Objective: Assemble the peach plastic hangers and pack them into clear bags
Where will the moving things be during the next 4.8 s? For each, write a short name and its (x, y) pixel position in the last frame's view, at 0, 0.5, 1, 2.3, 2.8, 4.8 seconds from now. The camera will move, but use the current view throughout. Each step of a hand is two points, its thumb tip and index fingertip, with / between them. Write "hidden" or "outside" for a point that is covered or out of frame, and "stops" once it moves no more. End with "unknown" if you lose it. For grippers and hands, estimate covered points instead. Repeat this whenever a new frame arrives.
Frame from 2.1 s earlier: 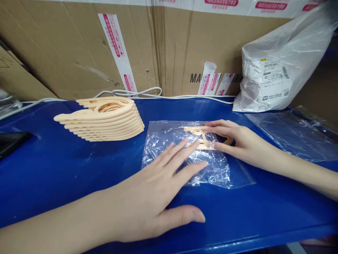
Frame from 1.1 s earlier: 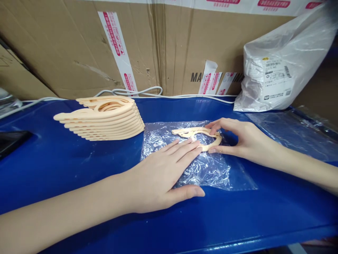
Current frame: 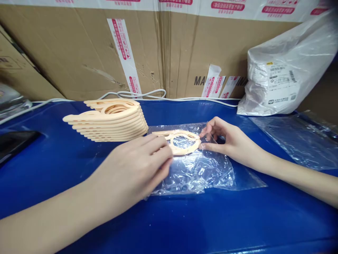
clear plastic bag: (195, 162) (197, 160) (196, 159) (202, 151) (201, 152) (197, 152)
peach folding plastic hanger: (176, 142) (179, 140) (176, 138) (182, 133) stops
left hand: (174, 162)/(174, 163) (165, 160)/(167, 156) (163, 162)/(168, 154) (172, 151)/(174, 140) (168, 154)/(172, 142) unknown
right hand: (200, 146)/(207, 136) (203, 144)/(209, 137) (202, 144)/(208, 137) (210, 139)/(217, 131) (211, 139)/(217, 131) (227, 120)/(227, 119)

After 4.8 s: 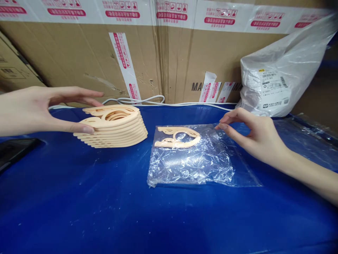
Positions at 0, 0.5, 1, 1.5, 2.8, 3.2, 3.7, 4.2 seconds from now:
peach folding plastic hanger: hidden (166, 135) (188, 153) (198, 162) hidden (194, 163) stops
right hand: (223, 126)/(223, 125) (222, 140)/(217, 145) (213, 156)/(212, 164) (206, 192)/(198, 142) unknown

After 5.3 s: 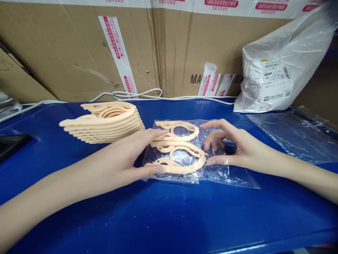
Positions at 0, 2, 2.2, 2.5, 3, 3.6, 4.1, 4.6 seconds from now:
peach folding plastic hanger: (101, 114) (101, 114) (101, 114) (106, 111) (143, 117) (190, 158) (189, 155) (187, 156)
right hand: (208, 165)/(199, 131) (223, 123)/(218, 110) (223, 124)/(217, 114) (224, 124)/(217, 115) (230, 128)/(223, 118) (204, 184)/(204, 160) (203, 178)/(210, 157) (199, 180)/(204, 157)

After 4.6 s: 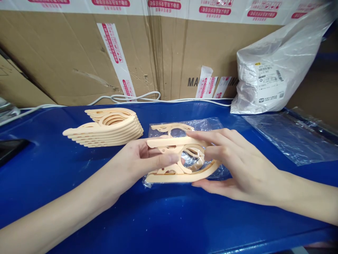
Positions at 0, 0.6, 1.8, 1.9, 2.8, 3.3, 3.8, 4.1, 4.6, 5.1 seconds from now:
clear plastic bag: (193, 154) (193, 154) (193, 151) (193, 151) (192, 148) (188, 148) (202, 158) stops
peach folding plastic hanger: (172, 131) (172, 131) (172, 131) (172, 131) (165, 132) (161, 131) hidden hidden hidden hidden
peach folding plastic hanger: (176, 160) (176, 160) (176, 160) (176, 160) (178, 157) (173, 159) (186, 169) stops
peach folding plastic hanger: (183, 159) (187, 154) (214, 132) (213, 132) (179, 135) (175, 134) (183, 139) stops
left hand: (182, 160)/(181, 158) (177, 145)/(179, 148) (168, 179)/(188, 160) (168, 181)/(190, 165) (170, 184)/(193, 166) (151, 153)/(157, 147) (152, 151)/(155, 153) (160, 150)/(157, 153) (162, 147)/(157, 153) (162, 149)/(154, 156)
right hand: (196, 182)/(199, 159) (201, 173)/(208, 154) (219, 143)/(229, 127) (219, 143)/(229, 127) (198, 140)/(208, 127) (199, 137)/(206, 127) (209, 142)/(219, 131) (204, 142)/(214, 132) (202, 140)/(210, 132) (204, 141)/(212, 134)

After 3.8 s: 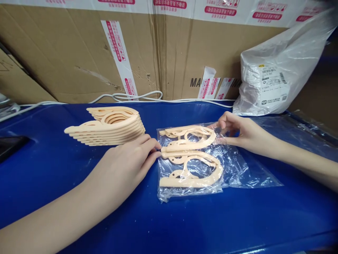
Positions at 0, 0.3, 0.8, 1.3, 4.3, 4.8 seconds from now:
peach folding plastic hanger: (105, 119) (105, 119) (105, 119) (105, 119) hidden (204, 166)
left hand: (157, 151)/(159, 153) (166, 150)/(162, 152) stops
right hand: (215, 143)/(225, 132) (209, 143)/(220, 133) (208, 141)/(215, 133) (209, 142)/(217, 135) (231, 128)/(228, 127) (228, 167)/(238, 172)

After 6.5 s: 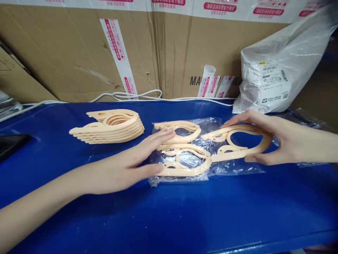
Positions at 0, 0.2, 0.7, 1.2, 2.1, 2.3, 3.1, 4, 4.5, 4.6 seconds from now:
clear plastic bag: (200, 151) (200, 151) (199, 151) (199, 151) (198, 153) (198, 152) (194, 152) (194, 151) (193, 153) (192, 154)
peach folding plastic hanger: (237, 143) (222, 150) (216, 149) (202, 157) (184, 162) (184, 162) (180, 162) (180, 161) (177, 161) (176, 161)
left hand: (163, 171)/(175, 135) (152, 169)/(173, 137) (153, 171)/(174, 138) unknown
right hand: (243, 155)/(226, 127) (233, 164)/(217, 132) (228, 161)/(213, 131) (224, 173)/(203, 136) (216, 164)/(199, 139) (215, 166)/(199, 138) (213, 168)/(202, 150) (211, 163)/(201, 140) (214, 169)/(202, 142) (213, 168)/(202, 146)

